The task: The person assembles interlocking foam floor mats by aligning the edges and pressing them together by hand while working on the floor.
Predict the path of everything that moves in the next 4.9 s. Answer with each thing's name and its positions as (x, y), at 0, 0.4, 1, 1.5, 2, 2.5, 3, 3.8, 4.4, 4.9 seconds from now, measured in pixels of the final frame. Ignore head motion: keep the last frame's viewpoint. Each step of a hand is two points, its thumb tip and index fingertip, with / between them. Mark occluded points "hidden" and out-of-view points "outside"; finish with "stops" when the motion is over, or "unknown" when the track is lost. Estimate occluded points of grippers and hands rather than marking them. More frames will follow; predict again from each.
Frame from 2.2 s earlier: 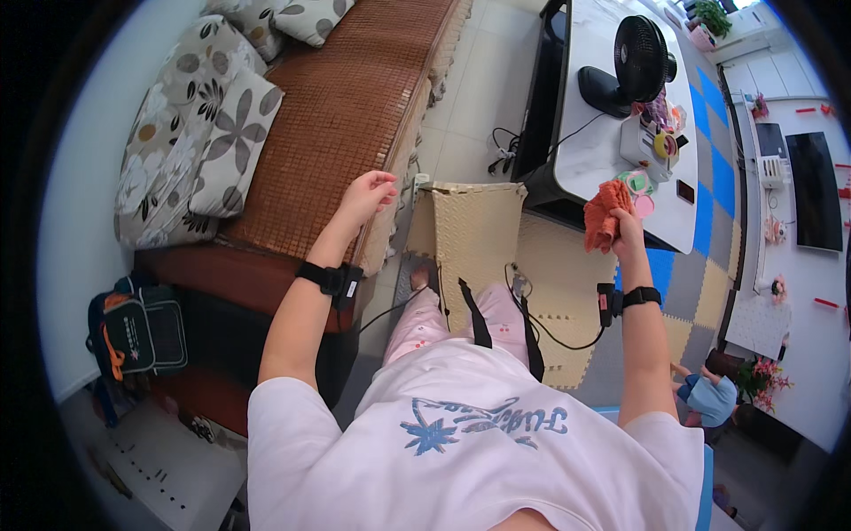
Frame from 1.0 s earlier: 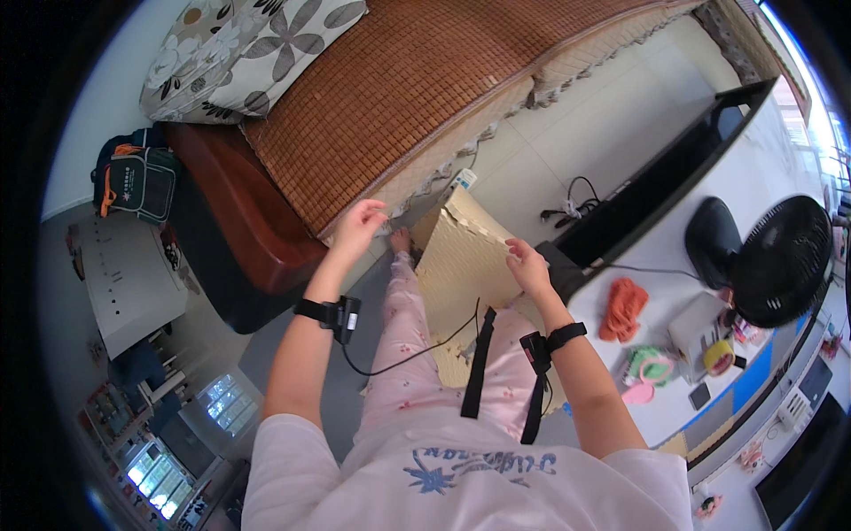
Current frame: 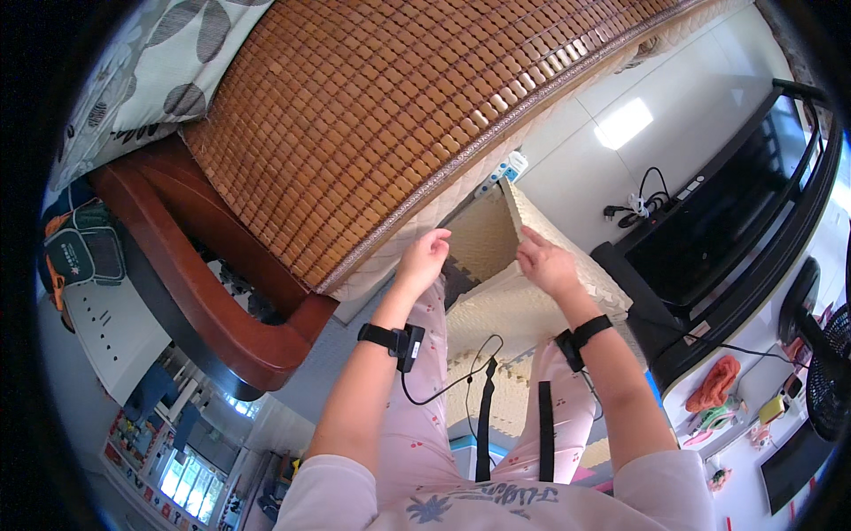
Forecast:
long strip of beige foam mats: (519, 279) (516, 268) (526, 265) (525, 266) (523, 268) (517, 275) (500, 265) (516, 218) (510, 233) (532, 242)
white and blue power strip: (505, 170) (505, 170) (497, 173) (473, 195) (465, 201) (472, 183) stops
left hand: (444, 243)/(446, 232) (499, 240)/(483, 226) (513, 269)/(503, 251) (512, 275)/(504, 256) (497, 214)/(495, 208) (482, 271)/(471, 240) (476, 234)/(471, 225) (522, 162)/(513, 162) (469, 243)/(467, 228) (531, 218)/(527, 195)
right hand: (518, 258)/(519, 254) (520, 238)/(515, 232) (519, 176)/(519, 161) (483, 155)/(492, 148) (496, 160)/(497, 153) (601, 285)/(603, 282) (574, 302)/(585, 297) (579, 285)/(590, 283) (606, 297)/(607, 295) (590, 324)/(596, 312)

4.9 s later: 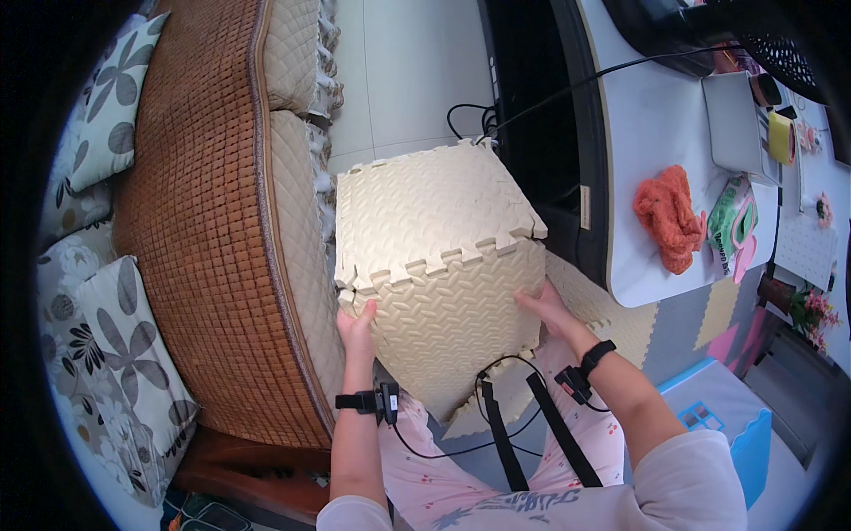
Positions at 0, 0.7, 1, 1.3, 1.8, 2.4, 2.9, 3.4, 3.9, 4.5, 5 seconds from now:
long strip of beige foam mats: (443, 272) (468, 263) (460, 277) (456, 278) (437, 278) (435, 280) (459, 296) stops
L-shaped section of beige foam mats: (492, 402) (506, 394) (515, 411) (503, 409) (530, 387) (530, 363) (561, 397) (550, 386) (518, 374) (518, 374) (531, 374)
left hand: (369, 296)/(359, 282) (387, 318)/(382, 309) (379, 320)/(380, 313) (367, 313)/(378, 310) (361, 316)/(370, 310) (379, 326)/(387, 320) (523, 416)/(516, 398) (493, 426)/(497, 415) (458, 408)/(456, 396) (436, 407)/(439, 402) (447, 414)/(454, 415)
right hand: (519, 295)/(525, 274) (527, 265)/(539, 250) (529, 283)/(547, 253) (542, 339)/(561, 310) (506, 437)/(509, 419) (489, 405)/(492, 390) (501, 451)/(500, 440) (521, 445)/(523, 436) (489, 433)/(487, 421) (451, 431)/(447, 424) (462, 380)/(462, 377)

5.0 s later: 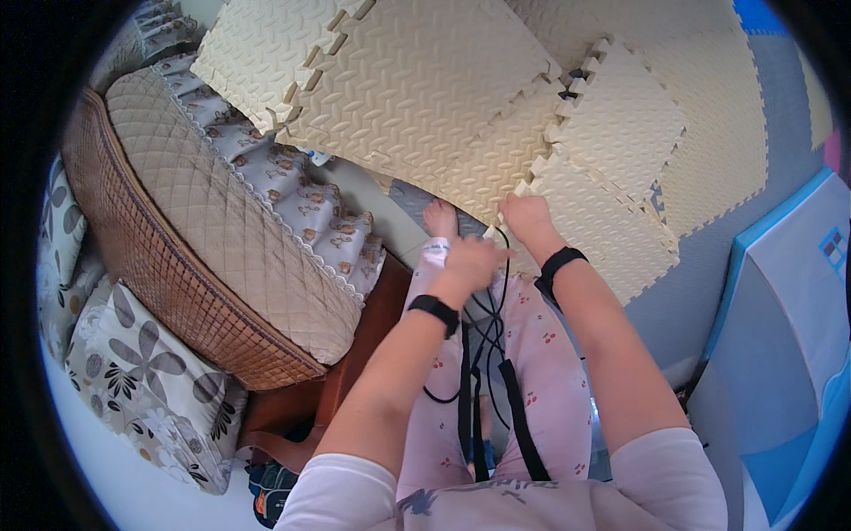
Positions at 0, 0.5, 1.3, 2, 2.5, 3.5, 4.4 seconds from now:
long strip of beige foam mats: (406, 93) (406, 93) (446, 80) (517, 173) (558, 257) hidden hidden
L-shaped section of beige foam mats: (612, 173) (644, 187) (765, 306) hidden hidden hidden hidden
left hand: (497, 274)/(513, 273) (466, 253)/(460, 245) (482, 203)/(478, 200) (337, 286)/(363, 238) unknown
right hand: (509, 213)/(508, 210) (561, 258)/(555, 254) (733, 402)/(735, 394) (694, 398)/(705, 380) (615, 369)/(590, 355) unknown

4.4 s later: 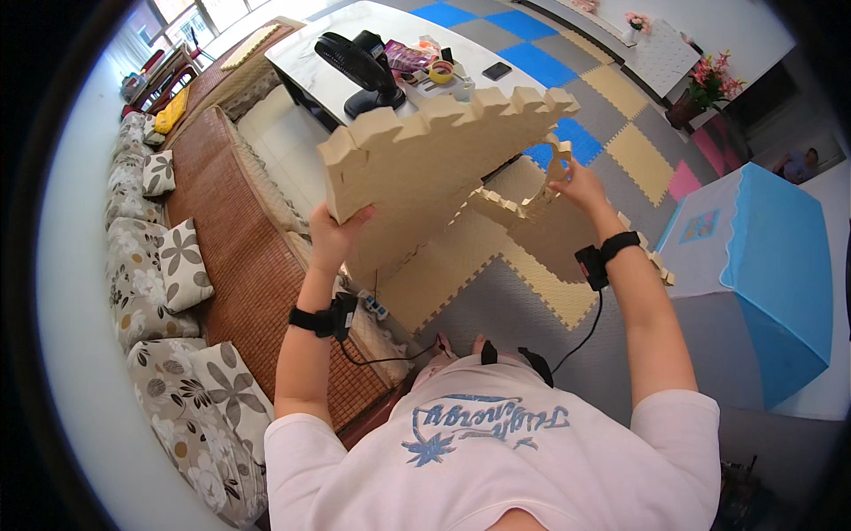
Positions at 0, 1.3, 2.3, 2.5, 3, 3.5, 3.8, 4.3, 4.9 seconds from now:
long strip of beige foam mats: (419, 173) (264, 171) (217, 159) (211, 146) (197, 147) (347, 218) stops
L-shaped section of beige foam mats: (558, 232) (585, 237) (493, 256) stops
left hand: (367, 206)/(362, 198) (206, 214)/(199, 206) (150, 191)/(149, 187) (143, 183)/(143, 177) (141, 174)/(140, 170) (209, 147)/(206, 149) (226, 157)/(227, 160) (256, 175)/(259, 176) (294, 203)/(297, 204)
right hand: (550, 184)/(561, 158) (697, 175)/(696, 174) (371, 165)/(357, 146) (333, 158)/(334, 126) (290, 134)/(290, 126) (287, 116)/(291, 102) (337, 139)/(339, 140) (377, 156)/(380, 156) (393, 199)/(391, 196)

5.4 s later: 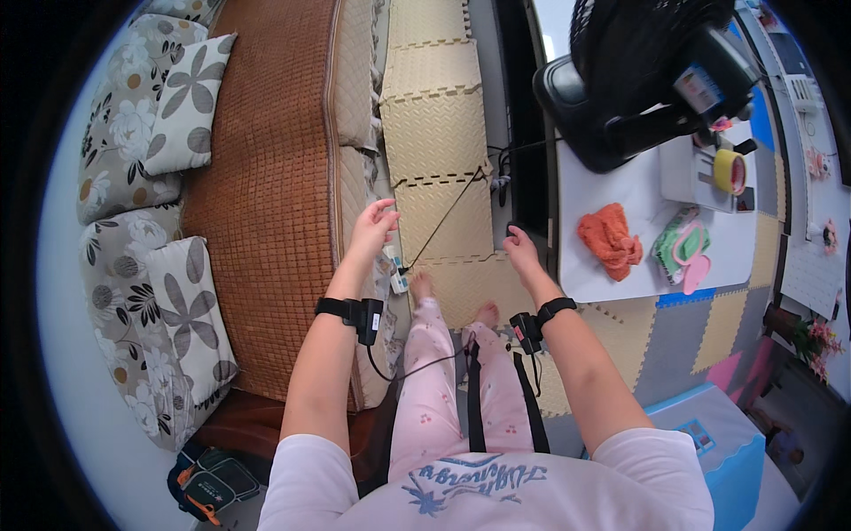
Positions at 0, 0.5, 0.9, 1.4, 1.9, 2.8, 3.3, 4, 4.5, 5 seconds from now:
long strip of beige foam mats: (436, 139) (436, 139) (436, 139) (444, 153) (443, 182) (447, 189) (450, 189) (447, 188) (441, 175) (443, 156)
left hand: (396, 212)/(395, 203) (409, 197)/(402, 189) (397, 179)/(387, 175) (394, 171)/(393, 171) (406, 200)/(404, 202) (417, 222)/(399, 204) (419, 222)/(398, 202) (413, 223)/(402, 196) (415, 212)/(406, 187) (429, 201)/(429, 179)
right hand: (504, 242)/(509, 229) (497, 199)/(505, 192) (494, 149)/(494, 144) (514, 168)/(510, 169) (489, 225)/(502, 220) (487, 242)/(497, 227) (486, 244)/(502, 229) (502, 264)/(503, 258) (489, 220)/(487, 208) (499, 181)/(503, 178)

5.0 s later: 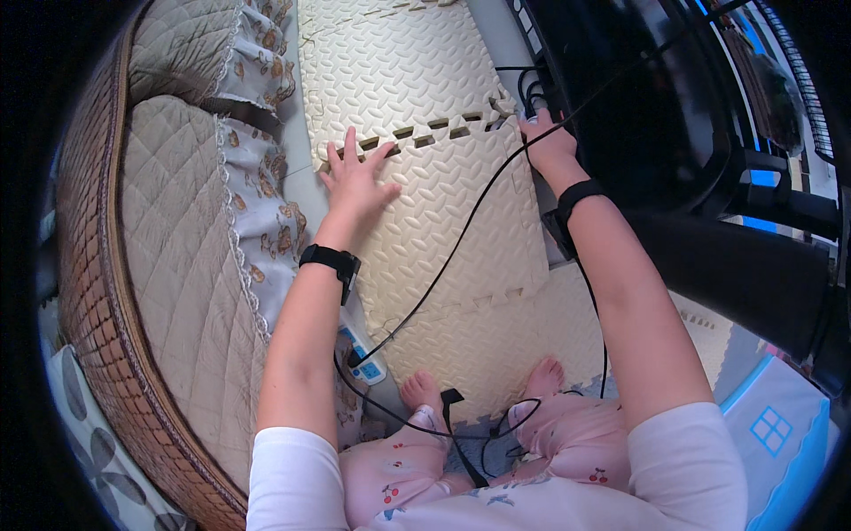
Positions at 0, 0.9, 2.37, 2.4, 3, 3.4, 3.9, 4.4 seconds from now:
long strip of beige foam mats: (410, 113) (410, 113) (410, 113) (410, 113) (409, 102) (416, 103) (407, 82) (409, 104)
black cable bundle with white tie: (535, 109) (586, 111) (616, 125) (618, 128) (602, 126) stops
left hand: (396, 191)/(390, 149) (394, 197)/(388, 161) (369, 178)/(354, 155) (370, 178)/(354, 155) (337, 158)/(332, 157) (378, 167)/(336, 158) (367, 177)/(327, 155) (343, 162)/(325, 163)
right hand: (522, 134)/(527, 130) (601, 112)/(598, 110) (631, 129)/(631, 123) (625, 132)/(627, 127) (513, 129)/(510, 114) (492, 106)/(505, 102) (487, 75)/(499, 74) (490, 122)/(499, 101)

